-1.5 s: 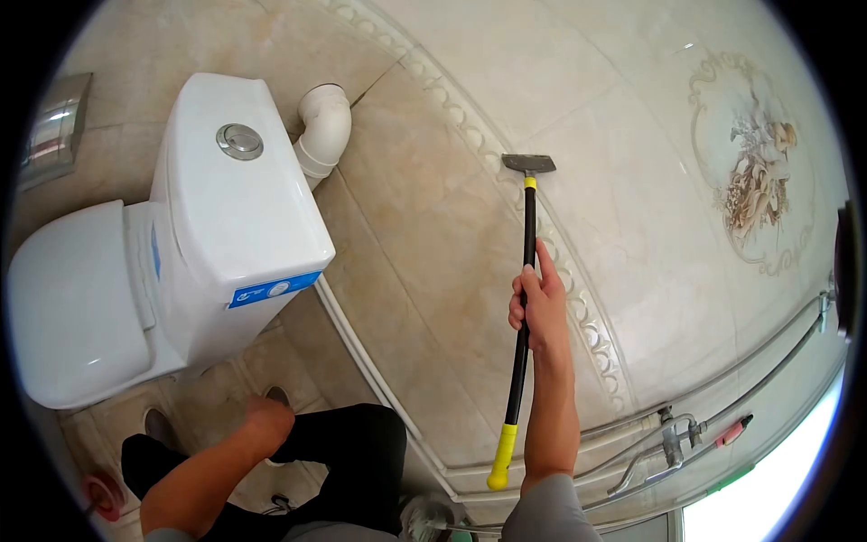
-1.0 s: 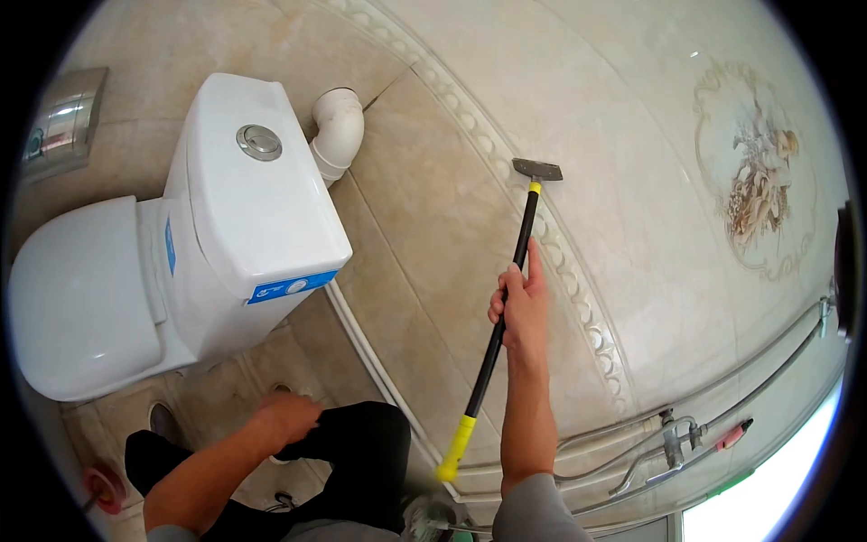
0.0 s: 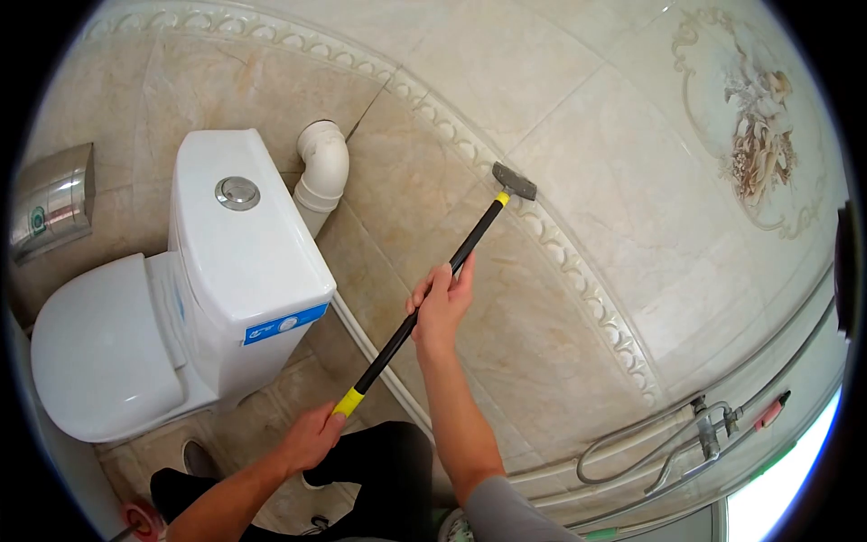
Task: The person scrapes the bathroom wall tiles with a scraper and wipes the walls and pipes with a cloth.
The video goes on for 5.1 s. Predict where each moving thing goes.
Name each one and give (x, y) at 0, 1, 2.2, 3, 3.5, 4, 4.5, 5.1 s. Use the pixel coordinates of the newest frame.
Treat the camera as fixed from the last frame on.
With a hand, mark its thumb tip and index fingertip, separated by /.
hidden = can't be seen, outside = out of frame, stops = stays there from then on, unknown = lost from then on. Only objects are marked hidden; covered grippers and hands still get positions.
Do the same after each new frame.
long scraper with black and yellow handle: (427, 301) (429, 306) (428, 303) (385, 281) (392, 275) stops
left hand: (342, 415)/(337, 428) (347, 423)/(343, 436) (348, 421)/(343, 432) (339, 401)/(340, 418) (365, 399)/(364, 417) stops
right hand: (444, 266)/(471, 249) (446, 271)/(471, 254) (445, 272)/(471, 256) (393, 244)/(411, 227) (399, 224)/(412, 209) (398, 226)/(407, 209) (396, 226)/(399, 214) (398, 226)/(406, 210)

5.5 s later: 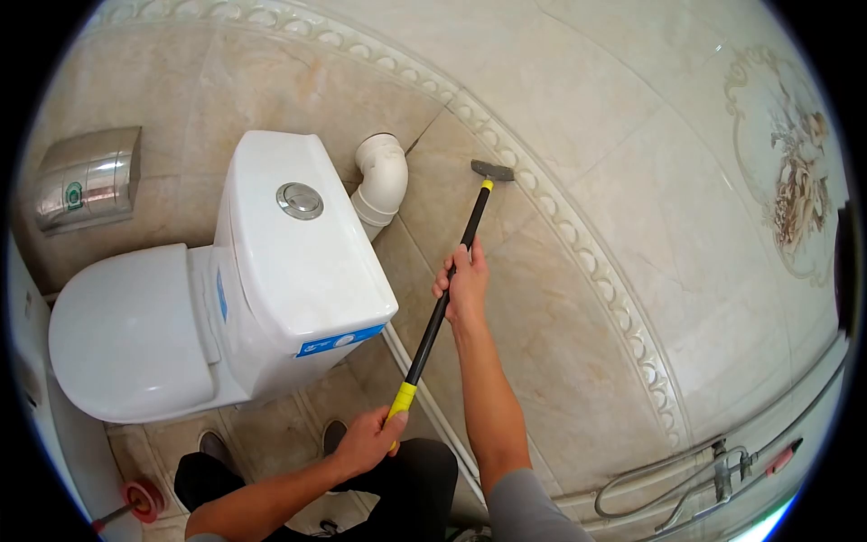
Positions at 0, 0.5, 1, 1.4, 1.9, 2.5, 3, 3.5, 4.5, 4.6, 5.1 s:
long scraper with black and yellow handle: (446, 294) (446, 295) (444, 295) (444, 296) (442, 295) (451, 265) (445, 269) (449, 253) (454, 259) stops
left hand: (405, 417)/(399, 433) (405, 417)/(399, 435) (405, 416)/(399, 432) (403, 413)/(395, 431) (403, 414)/(395, 432) (410, 383)/(404, 405) (410, 384)/(406, 407) (420, 403)/(432, 389) (416, 420)/(433, 393) (416, 418)/(433, 392) (411, 415)/(430, 392)
right hand: (460, 248)/(466, 233) (460, 249)/(468, 233) (459, 247)/(464, 232) (459, 247)/(467, 232) (459, 248)/(468, 232) (463, 215)/(467, 202) (455, 220)/(464, 205) (450, 202)/(455, 191) stops

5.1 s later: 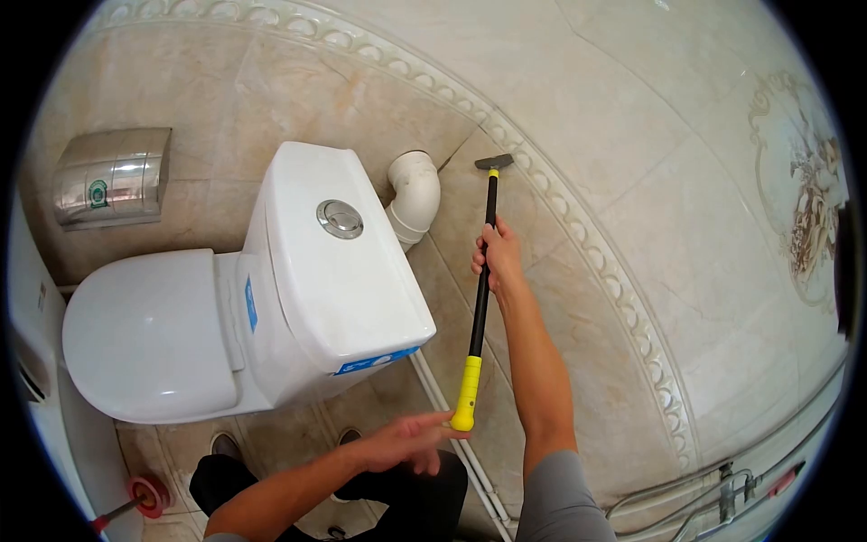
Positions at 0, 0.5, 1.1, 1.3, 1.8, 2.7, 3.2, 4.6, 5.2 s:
long scraper with black and yellow handle: (485, 280) (486, 279) (488, 265) (493, 270) (491, 261) (499, 265) (504, 231) (623, 479) (637, 423)
left hand: (439, 433)/(458, 411) (438, 437)/(457, 413) (422, 425)/(435, 420) (417, 419)/(429, 415) (416, 420)/(428, 418) (414, 422)/(426, 419) (408, 422)/(418, 420) (414, 440)/(421, 438) (409, 436)/(412, 434)
right hand: (486, 226)/(489, 214) (485, 227)/(489, 213) (492, 225)/(503, 207) (494, 233)/(507, 214) (490, 221)/(504, 204) (497, 226)/(509, 211) (501, 191)/(514, 173) (613, 480)/(634, 466) (646, 399)/(656, 374)

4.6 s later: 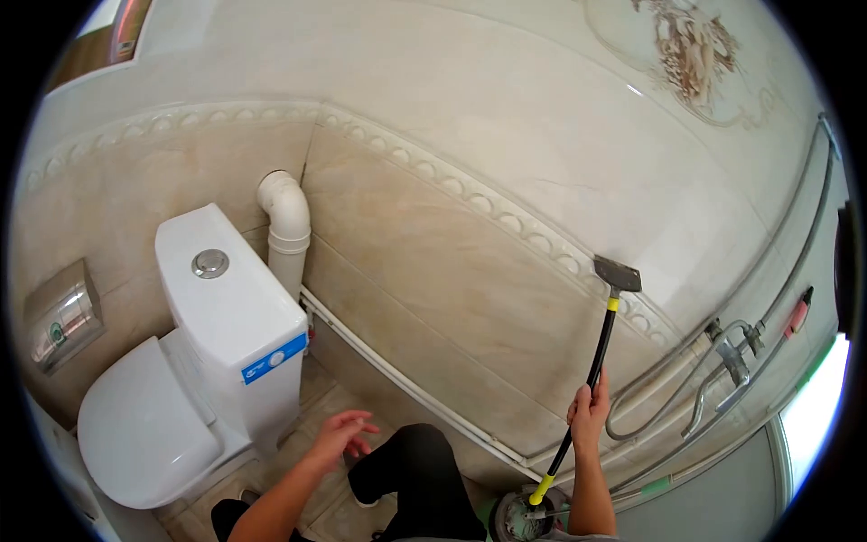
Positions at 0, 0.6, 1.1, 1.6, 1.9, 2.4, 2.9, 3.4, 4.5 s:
long scraper with black and yellow handle: (593, 382) (561, 323) (500, 294) (632, 325) (706, 348) (717, 352) (692, 323) (571, 241) (552, 347)
left hand: (359, 420)/(370, 416) (358, 418)/(364, 416) (344, 414)/(350, 412) (334, 423)/(338, 421) (353, 425)/(357, 424) (357, 426)/(360, 424) (356, 429)/(358, 427) (353, 426)/(354, 424) (418, 454)/(429, 451)
right hand: (583, 387)/(600, 365) (556, 296)/(560, 266) (483, 237)/(491, 206) (655, 284)/(665, 264) (731, 305)/(732, 285) (741, 303)/(740, 284) (711, 269)/(713, 249) (595, 169)/(615, 152) (564, 328)/(570, 297)

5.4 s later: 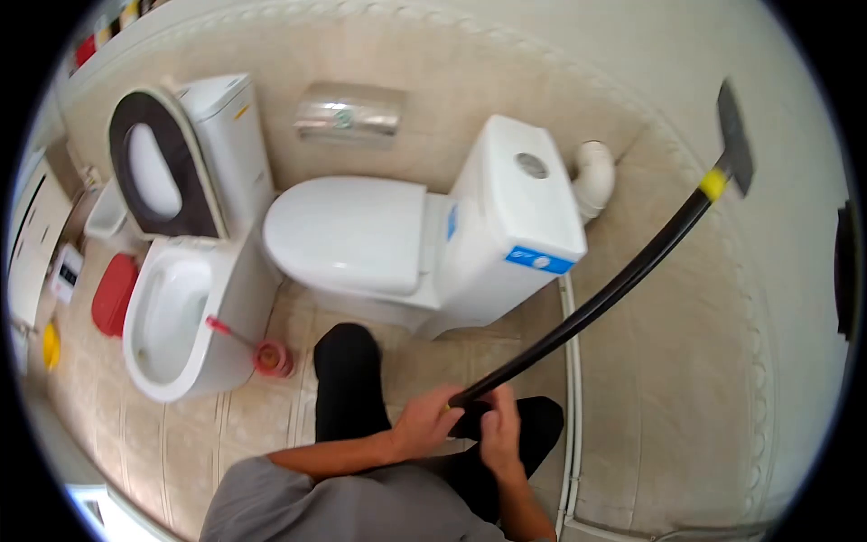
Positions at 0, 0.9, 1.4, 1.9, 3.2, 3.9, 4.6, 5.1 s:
long scraper with black and yellow handle: (596, 306) (251, 410) (249, 487) (285, 465) hidden hidden hidden hidden
gray cleaning cloth: hidden hidden hidden hidden (505, 447) (601, 402) (735, 269) (754, 465)
left hand: (455, 410)/(459, 389) (247, 492)/(241, 495) (233, 527)/(226, 529) (273, 512)/(269, 509) (333, 276)/(334, 266) (523, 298)/(541, 282) (512, 340)/(535, 318) (523, 348)/(547, 330)
right hand: (485, 409)/(486, 380) (501, 348)/(496, 333) (508, 350)/(502, 336) (503, 376)/(502, 363) (495, 451)/(517, 454) (625, 424)/(631, 416) (706, 281)/(720, 275) (727, 452)/(746, 455)

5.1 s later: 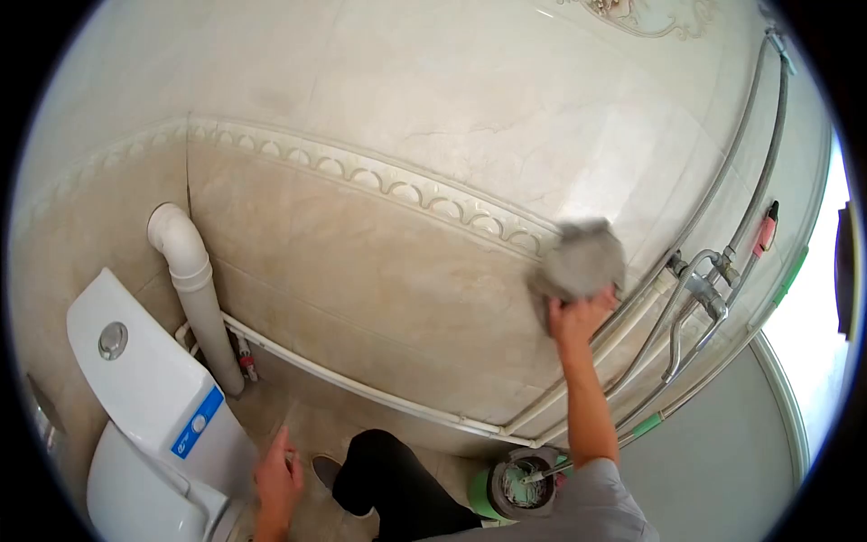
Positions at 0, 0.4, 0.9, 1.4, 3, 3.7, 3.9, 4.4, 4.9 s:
gray cleaning cloth: (580, 264) (500, 233) (578, 319) (604, 298) (292, 190) (478, 240) (397, 219) (192, 131) (220, 140)
left hand: (291, 459)/(282, 428) (289, 451)/(281, 424) (310, 465)/(305, 437) (297, 464)/(285, 437) (301, 468)/(294, 444) (272, 501)/(270, 486) (270, 493)/(265, 479) (277, 494)/(279, 487) (279, 503)/(279, 495)
right hand: (540, 287)/(561, 271) (487, 247)/(503, 220) (554, 314)/(577, 297) (564, 297)/(586, 277) (278, 211)/(275, 179) (471, 253)/(483, 224) (364, 214)/(370, 176) (188, 152)/(191, 131) (222, 161)/(223, 137)

